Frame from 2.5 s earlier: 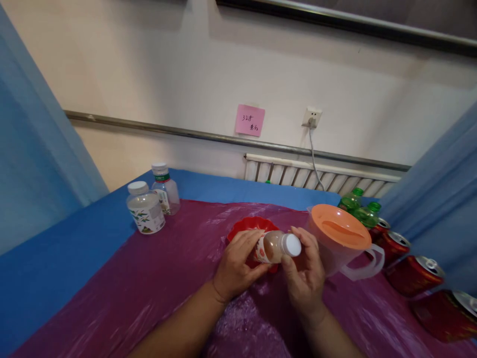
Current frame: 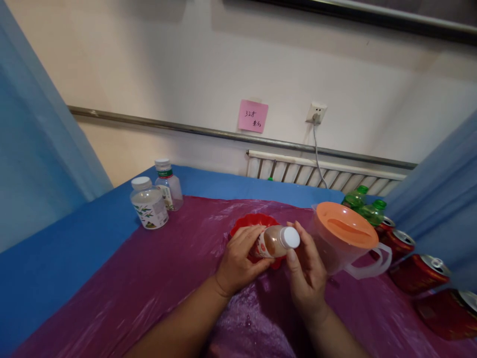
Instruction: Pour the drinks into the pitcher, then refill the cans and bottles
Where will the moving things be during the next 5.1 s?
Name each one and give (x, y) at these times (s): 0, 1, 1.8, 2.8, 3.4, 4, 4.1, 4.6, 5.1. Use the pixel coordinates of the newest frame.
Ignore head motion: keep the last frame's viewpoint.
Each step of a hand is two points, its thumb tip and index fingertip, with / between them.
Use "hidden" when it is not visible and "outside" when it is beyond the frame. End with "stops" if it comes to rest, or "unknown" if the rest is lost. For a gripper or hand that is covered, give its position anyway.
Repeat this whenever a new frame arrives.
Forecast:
clear bottle with red-and-white label: (273, 242) (273, 243) (269, 238) (408, 291) (382, 239) (381, 250) stops
left hand: (274, 260)/(268, 230) (274, 260)/(269, 233) (273, 256)/(264, 227) (261, 243)/(258, 219) (259, 234)/(257, 221) (253, 231)/(252, 219) (251, 231)/(249, 217) (227, 218)/(216, 199) (193, 215)/(181, 198)
right hand: (289, 252)/(299, 227) (288, 250)/(297, 233) (282, 252)/(295, 225) (396, 298)/(437, 275) (385, 229)/(395, 229) (413, 278)/(425, 270) (362, 308)/(361, 287) outside outside

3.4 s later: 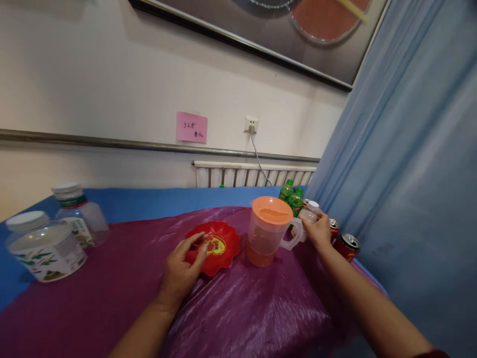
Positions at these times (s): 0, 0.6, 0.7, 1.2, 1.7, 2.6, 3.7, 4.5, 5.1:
clear bottle with leaf-print label: (46, 250) (46, 250) (46, 250) (46, 250) (46, 250) hidden (194, 256) (199, 258) (196, 259)
white bottle cap: (27, 221) (27, 221) (27, 221) (27, 221) (27, 221) hidden (218, 252) (223, 257) (219, 258)
left hand: (206, 247)/(204, 235) (199, 246)/(198, 235) (197, 246)/(195, 233) (163, 240)/(148, 224) (117, 247)/(99, 232) unknown
right hand: (307, 213)/(314, 211) (320, 242)/(327, 234) (290, 276)/(288, 261) outside outside outside (213, 261)/(219, 247) (221, 269)/(222, 241) (216, 268)/(218, 245)

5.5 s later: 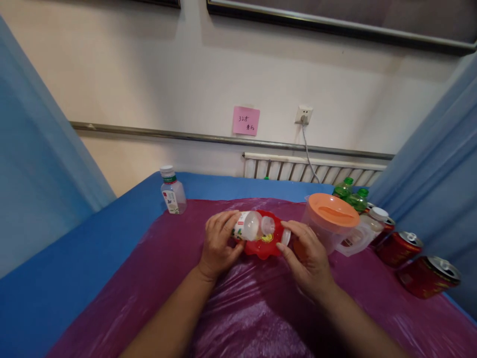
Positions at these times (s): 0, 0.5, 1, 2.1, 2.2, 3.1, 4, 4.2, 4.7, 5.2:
clear bottle with leaf-print label: (248, 226) (202, 208) (199, 209) (241, 193) (251, 192) (257, 212) (260, 213) (258, 215) (260, 215) (259, 219)
white bottle cap: (286, 238) hidden hidden hidden hidden (209, 240) stops
plastic pitcher with orange lid: (328, 224) (328, 224) (328, 224) (328, 224) (328, 224) (328, 224) (328, 224) (324, 225) (327, 215) (311, 210)
left hand: (243, 236)/(241, 215) (215, 217)/(188, 202) (212, 218)/(186, 203) (246, 199)/(229, 186) (256, 199)/(239, 186) (259, 222)/(246, 206) (262, 224)/(249, 208) (260, 225)/(248, 208) (261, 229)/(252, 209) (262, 232)/(255, 211)
right hand: (281, 245)/(281, 226) (220, 258)/(224, 250) (209, 262)/(208, 253) outside/(197, 328) outside/(204, 339) (323, 287)/(313, 284) (376, 238)/(376, 234) (362, 225)/(352, 232) (362, 205)/(359, 217) (330, 180)/(343, 195)

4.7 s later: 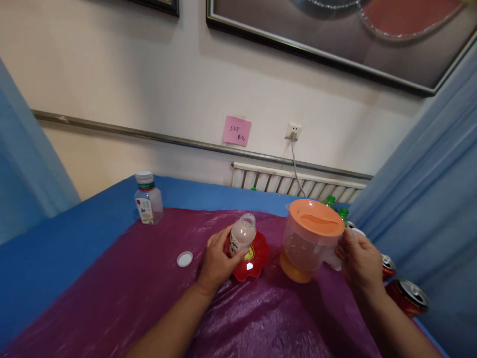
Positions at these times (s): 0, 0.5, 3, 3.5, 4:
plastic pitcher with orange lid: (310, 240) (296, 235) hidden (297, 225) (299, 225)
left hand: (243, 249)/(235, 227) (244, 253)/(238, 229) (247, 257)/(241, 232) stops
right hand: (344, 231)/(341, 242) (314, 205)/(326, 220) unknown

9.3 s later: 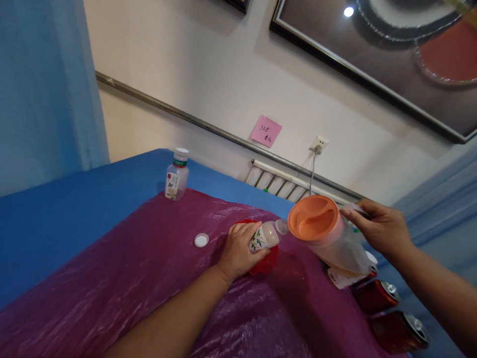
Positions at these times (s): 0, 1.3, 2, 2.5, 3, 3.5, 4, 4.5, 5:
clear bottle with leaf-print label: (265, 236) (261, 231) (260, 233) (260, 229) (265, 234) (272, 239) (274, 241) stops
white bottle cap: (201, 240) (201, 240) (201, 240) (238, 236) (273, 233) (283, 235) (280, 236) (281, 237) (282, 239)
plastic pitcher with orange lid: (326, 232) (320, 254) (330, 254) stops
left hand: (264, 251)/(265, 225) (263, 241)/(255, 219) (260, 243)/(253, 220) (259, 240)/(252, 219) unknown
right hand: (339, 210)/(351, 220) (359, 261)/(348, 268) (206, 277)/(203, 266) unknown

